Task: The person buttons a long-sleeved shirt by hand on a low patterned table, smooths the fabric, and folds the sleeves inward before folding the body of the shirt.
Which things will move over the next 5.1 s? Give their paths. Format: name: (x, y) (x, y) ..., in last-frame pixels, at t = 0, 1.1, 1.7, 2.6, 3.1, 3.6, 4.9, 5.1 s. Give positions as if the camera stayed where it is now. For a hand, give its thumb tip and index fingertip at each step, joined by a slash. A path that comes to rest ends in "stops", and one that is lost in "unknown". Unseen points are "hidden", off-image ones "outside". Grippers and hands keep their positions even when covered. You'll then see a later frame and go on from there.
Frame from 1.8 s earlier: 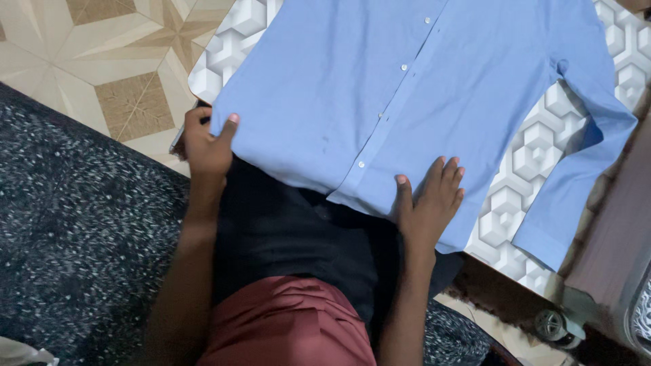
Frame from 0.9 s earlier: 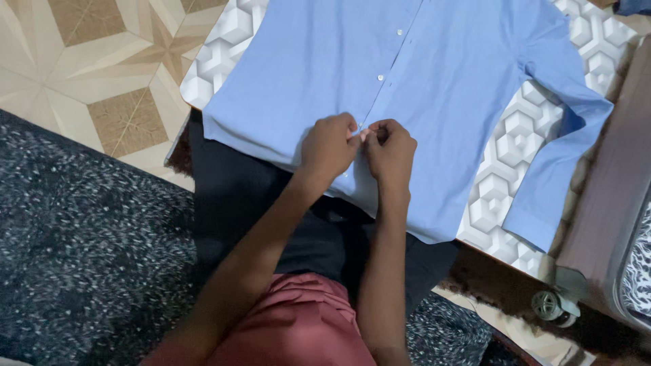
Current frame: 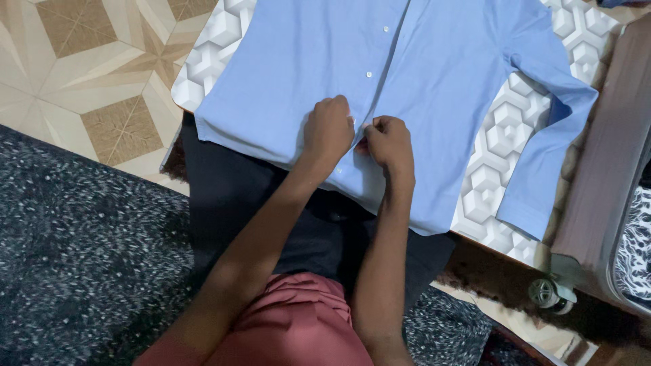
light blue long-sleeved shirt: (370, 73) (375, 73) (374, 75) (374, 75) (374, 74) (374, 73) (367, 111) (367, 118)
left hand: (351, 118)/(343, 115) (354, 123)/(350, 124) (354, 120)/(348, 125) (353, 114)/(347, 119) (335, 101)/(323, 83) (287, 93)/(261, 57) (278, 139)/(253, 102) (277, 144)/(251, 107)
right hand: (366, 126)/(365, 137) (366, 123)/(360, 129) (360, 127)/(358, 129) (361, 124)/(357, 128) (358, 124)/(364, 125) (358, 132)/(363, 130) (408, 183)/(452, 168) (406, 192)/(451, 174)

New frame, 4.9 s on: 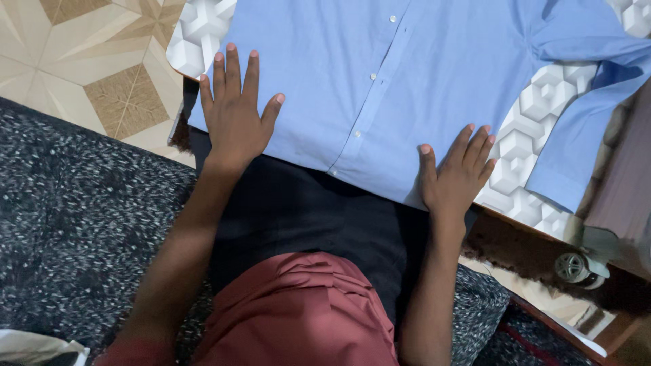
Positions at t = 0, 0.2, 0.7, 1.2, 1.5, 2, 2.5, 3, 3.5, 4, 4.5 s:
light blue long-sleeved shirt: (379, 63) (379, 70) (379, 75) (390, 44) (392, 37) (389, 35) (389, 41) stops
left hand: (281, 97)/(253, 55) (280, 102)/(251, 61) (357, 88)/(349, 61) (372, 108)/(372, 89) (373, 111)/(367, 89) (379, 119)/(378, 93) (368, 95)/(366, 84) (371, 86)/(364, 90) (369, 83)/(368, 86) (371, 80)/(370, 83) (373, 73)/(367, 83)
right hand: (423, 145)/(473, 128) (421, 154)/(472, 135) (396, 108)/(425, 89) (381, 90)/(388, 93) (390, 90)/(387, 91) (396, 83)/(388, 88) (388, 92)/(388, 101) (387, 90)/(385, 106) (388, 80)/(379, 95) (379, 85)/(376, 92) (377, 89)/(374, 91)

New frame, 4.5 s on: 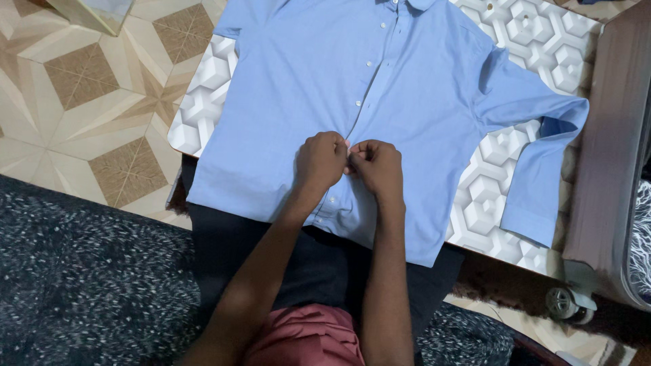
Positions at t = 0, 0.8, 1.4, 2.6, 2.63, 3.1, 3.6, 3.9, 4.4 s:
light blue long-sleeved shirt: (356, 114) (355, 115) (357, 117) (354, 113) (353, 113) (353, 122) (353, 134) stops
left hand: (346, 140)/(343, 148) (345, 143)/(339, 147) (342, 143)/(338, 146) (338, 145)/(335, 143) (338, 145)/(335, 142) (348, 153)/(338, 147) (353, 160)/(349, 151) (350, 159)/(355, 148) (349, 163)/(354, 155)
right hand: (352, 152)/(350, 155) (352, 152)/(350, 156) (353, 151)/(350, 156) (350, 149)/(348, 153) (350, 149)/(348, 153) (349, 164)/(355, 166) (359, 172)/(357, 172) (362, 139)/(364, 146) (367, 136)/(369, 149)

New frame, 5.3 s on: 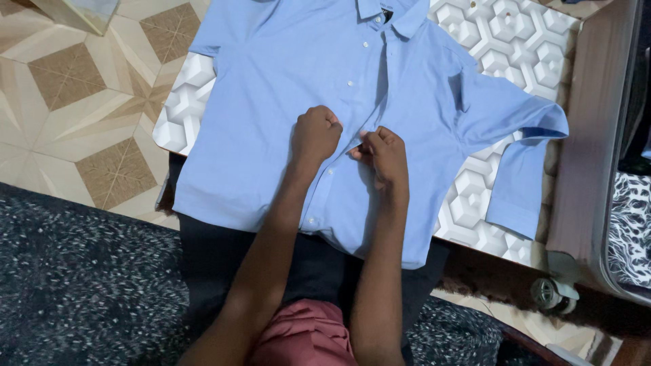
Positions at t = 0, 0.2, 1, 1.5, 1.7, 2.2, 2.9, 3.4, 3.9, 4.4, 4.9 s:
light blue long-sleeved shirt: (344, 128) (345, 129) (343, 132) (342, 132) (341, 131) (341, 132) (342, 133) (343, 145) (342, 161) stops
left hand: (338, 124)/(334, 125) (340, 124)/(335, 124) (339, 125)/(340, 126) (344, 121)/(341, 127) (341, 120)/(340, 126) (343, 120)/(341, 126) (342, 121)/(339, 125) (349, 130)/(340, 125) (350, 142)/(356, 129) (352, 134)/(350, 123) (341, 118)/(340, 121)
right hand: (362, 131)/(369, 143) (359, 129)/(365, 140) (352, 130)/(348, 128) (346, 124)/(346, 130) (343, 124)/(346, 130) (345, 128)/(346, 129) (348, 129)/(346, 130) (345, 157)/(346, 160) (360, 133)/(364, 135) (369, 129)/(371, 132) (360, 121)/(366, 116)

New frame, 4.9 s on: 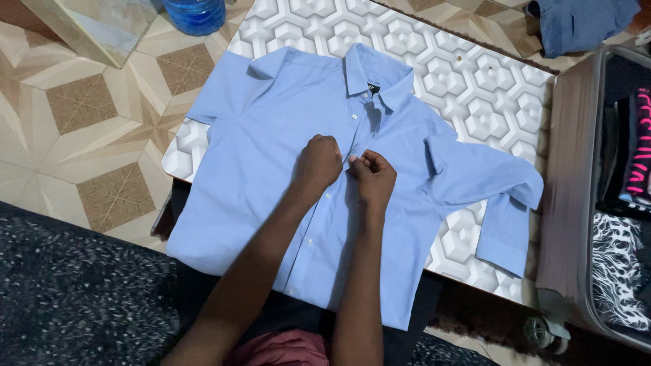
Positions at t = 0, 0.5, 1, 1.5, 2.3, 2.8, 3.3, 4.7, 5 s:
left hand: (336, 153)/(334, 156) (340, 150)/(337, 152) (337, 148)/(337, 149) (341, 145)/(336, 153) (339, 147)/(335, 145) (338, 158)/(344, 148) (344, 159)/(346, 151) (359, 116)/(357, 119) (359, 115)/(357, 118)
right hand: (352, 157)/(358, 152) (348, 152)/(354, 146) (345, 153)/(349, 148) (343, 154)/(348, 149) (350, 154)/(351, 151) (353, 130)/(363, 134) (366, 122)/(370, 133) (369, 127)/(364, 125) (366, 128)/(363, 125)

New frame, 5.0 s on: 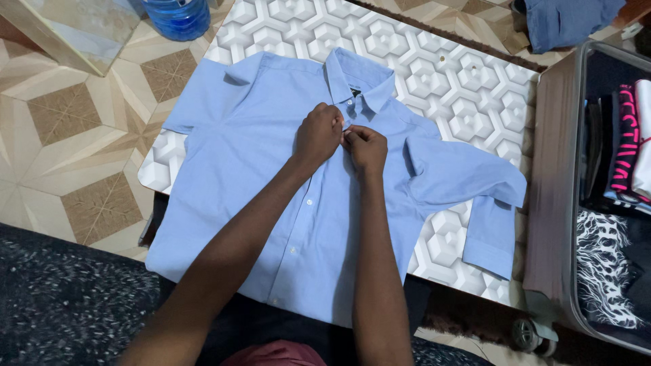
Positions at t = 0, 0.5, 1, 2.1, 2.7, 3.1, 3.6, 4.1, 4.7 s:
left hand: (339, 120)/(338, 123) (336, 122)/(337, 125) (341, 125)/(340, 127) (333, 122)/(334, 125) (334, 123)/(334, 124) (335, 123)/(337, 122) (337, 131)/(348, 124) stops
right hand: (348, 132)/(345, 129) (346, 129)/(345, 127) (343, 128)/(343, 132) (347, 124)/(342, 129) (344, 122)/(341, 129) (344, 128)/(343, 130) (354, 111)/(361, 120) (361, 112)/(361, 123) (369, 117)/(371, 123)

